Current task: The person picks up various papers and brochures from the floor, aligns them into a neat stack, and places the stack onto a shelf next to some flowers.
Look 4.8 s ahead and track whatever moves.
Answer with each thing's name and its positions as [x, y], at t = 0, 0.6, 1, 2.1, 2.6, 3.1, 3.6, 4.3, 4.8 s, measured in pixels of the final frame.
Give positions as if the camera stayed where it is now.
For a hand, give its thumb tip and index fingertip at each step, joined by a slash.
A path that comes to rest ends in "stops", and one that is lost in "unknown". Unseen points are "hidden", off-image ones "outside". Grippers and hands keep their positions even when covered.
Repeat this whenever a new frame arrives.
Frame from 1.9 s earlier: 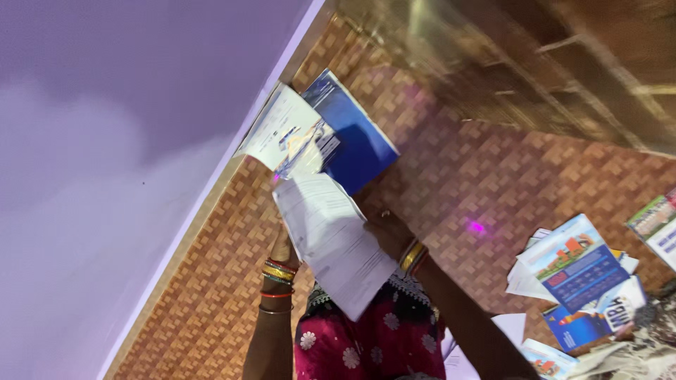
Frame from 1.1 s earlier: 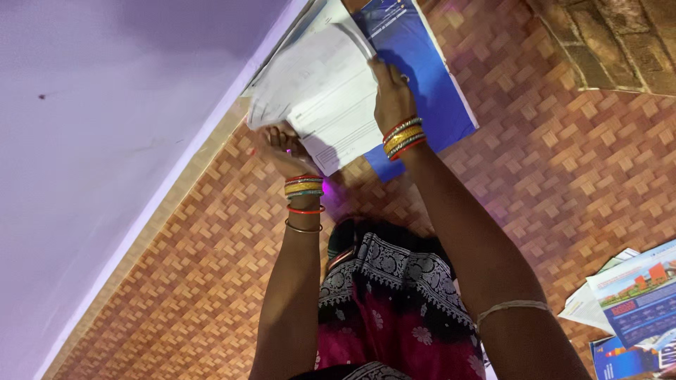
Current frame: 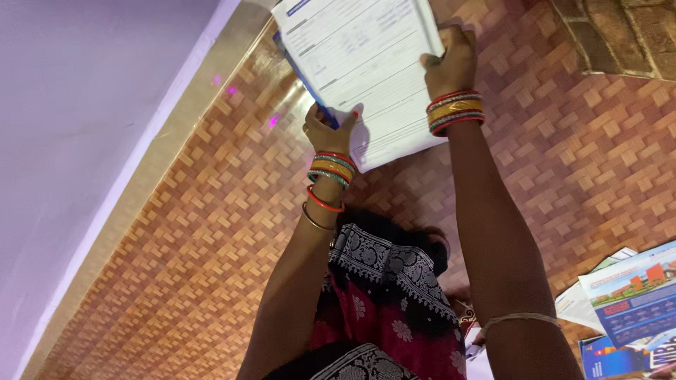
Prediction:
stack of white printed forms: [364, 74] [375, 103] [381, 241] hidden hidden outside hidden hidden hidden
blue and white brochures: [357, 76] [376, 102] [406, 244] hidden hidden hidden hidden hidden hidden
left hand: [355, 114]/[312, 107] [360, 142]/[321, 128] [379, 241]/[364, 223] outside outside outside unknown
right hand: [422, 60]/[438, 35] [412, 128]/[430, 98] [406, 268]/[420, 242] unknown

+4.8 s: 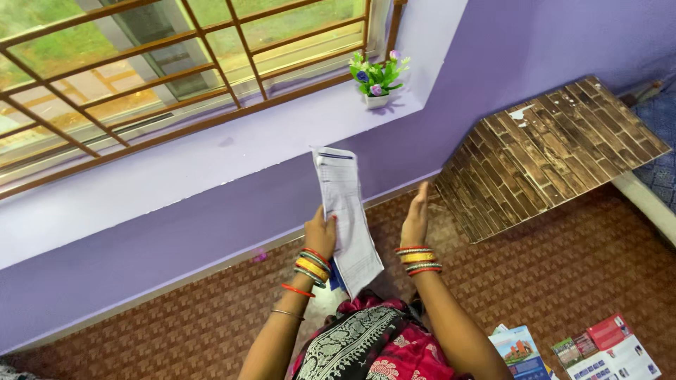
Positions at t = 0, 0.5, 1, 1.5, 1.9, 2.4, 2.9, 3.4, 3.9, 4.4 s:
stack of white printed forms: [346, 220] [400, 238] [481, 219] [474, 210] [630, 190] [561, 168] [567, 164] [559, 168] [575, 152] [579, 143]
blue and white brochures: [340, 232] [393, 244] [502, 221] [474, 210] [657, 176] [564, 169] [571, 158] [559, 164] [573, 148] [580, 139]
left hand: [338, 215]/[332, 203] [387, 231]/[387, 216] [400, 207]/[397, 205] [454, 181]/[438, 175] [468, 158]/[448, 156] [519, 156]/[522, 164] [546, 157]/[537, 151] [538, 172]/[534, 173] [558, 158]/[549, 157] [564, 154]/[555, 151]
right hand: [422, 198]/[427, 184] [427, 223]/[434, 217] [511, 220]/[521, 208] [500, 206]/[502, 193] [617, 188]/[629, 175] [603, 167]/[596, 162] [590, 171]/[586, 166] [577, 167]/[582, 167] [596, 150]/[593, 152] [602, 139]/[602, 140]

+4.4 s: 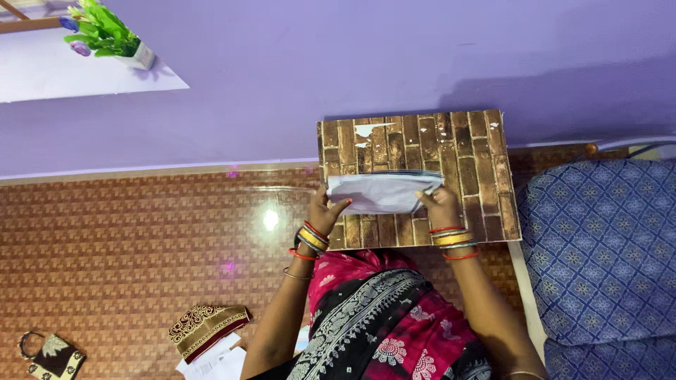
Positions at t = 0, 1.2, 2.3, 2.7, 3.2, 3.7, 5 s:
stack of white printed forms: [382, 193] [388, 186] [342, 201] [287, 221] [167, 273] [85, 321] outside
blue and white brochures: [386, 188] [390, 180] hidden hidden hidden hidden outside
left hand: [348, 203]/[344, 195] [343, 197]/[342, 191] [310, 214]/[304, 200] [263, 245]/[254, 228] [155, 308]/[143, 291] [80, 361]/[68, 346] outside
right hand: [417, 196]/[420, 196] [421, 192]/[422, 189] [373, 202]/[370, 176] [314, 222]/[312, 195] [207, 271]/[202, 248] [116, 306]/[113, 288] outside

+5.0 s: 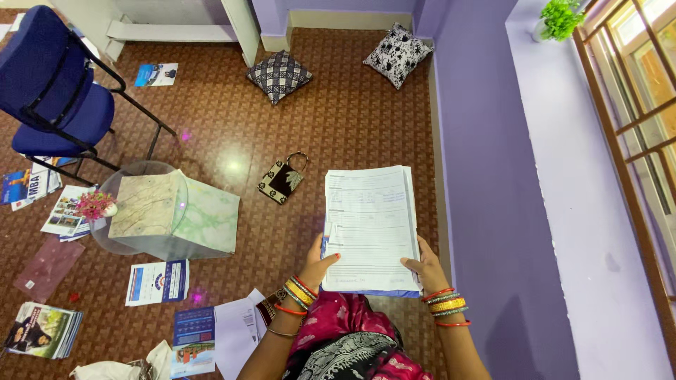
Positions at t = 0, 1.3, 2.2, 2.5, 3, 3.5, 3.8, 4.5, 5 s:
stack of white printed forms: [370, 229] outside outside outside outside outside outside outside outside
blue and white brochures: [370, 237] [355, 7] outside outside outside outside outside outside outside
left hand: [339, 255]/[335, 232] [338, 116]/[332, 98] [355, 42]/[353, 32] [353, 4]/outside outside outside outside outside outside
right hand: [402, 260]/[407, 235] [387, 120]/[393, 99] [403, 40]/[406, 25] [401, 9]/outside outside outside outside outside outside

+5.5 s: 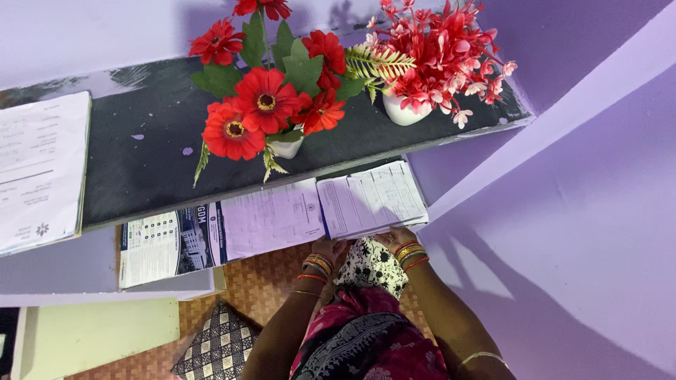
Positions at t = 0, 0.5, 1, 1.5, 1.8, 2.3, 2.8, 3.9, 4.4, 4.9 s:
stack of white printed forms: [371, 199] [374, 206] [382, 211] [388, 212] [386, 202] [386, 202] [386, 202] hidden hidden hidden
blue and white brochures: [368, 203] [371, 209] [380, 214] [386, 215] [383, 206] [383, 206] [383, 206] hidden hidden hidden
left hand: [338, 234]/[338, 228] [343, 240]/[346, 244] [351, 242]/[352, 244] [356, 245]/[356, 246] [358, 249]/[357, 251] [344, 253]/[346, 251] [328, 245]/[337, 251] outside outside outside
right hand: [386, 224]/[386, 222] [395, 237]/[399, 232] [403, 236]/[405, 236] [405, 242]/[404, 239] [403, 248]/[401, 243] [385, 250]/[388, 244] [394, 254]/[390, 251] outside outside outside

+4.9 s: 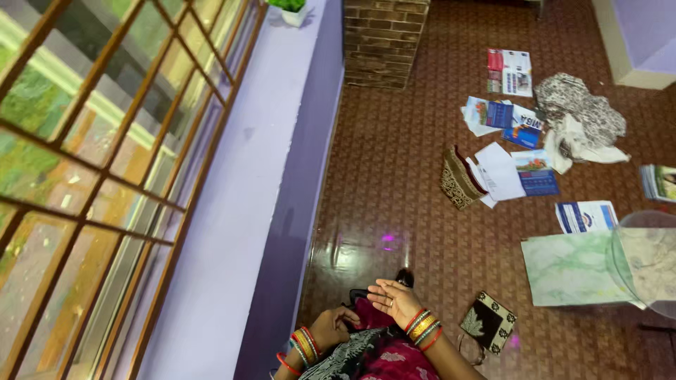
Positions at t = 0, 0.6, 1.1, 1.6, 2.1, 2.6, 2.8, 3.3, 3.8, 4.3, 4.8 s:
loose white paper sheets: [497, 173] [497, 173] [497, 173] [497, 173] [497, 173] [497, 173] [497, 173] [497, 173] [475, 131] [470, 123] [478, 119]
left hand: [349, 335]/[356, 319] [420, 237]/[429, 227] [449, 186]/[456, 179] [473, 115]/[482, 106] [504, 84]/[505, 80] [512, 123]/[508, 125] [494, 137]/[491, 141] [470, 126]/[466, 125] [477, 121]/[475, 123] [481, 109]/[479, 106] [490, 106]/[488, 104]
right hand: [388, 283]/[379, 281] [462, 203]/[453, 201] [506, 144]/[497, 145] [512, 94]/[504, 102] [513, 75]/[506, 80] [526, 109]/[520, 112] [516, 121]/[512, 124] [491, 117]/[486, 119] [488, 115]/[487, 114] [486, 109]/[489, 101] [492, 114]/[493, 106]

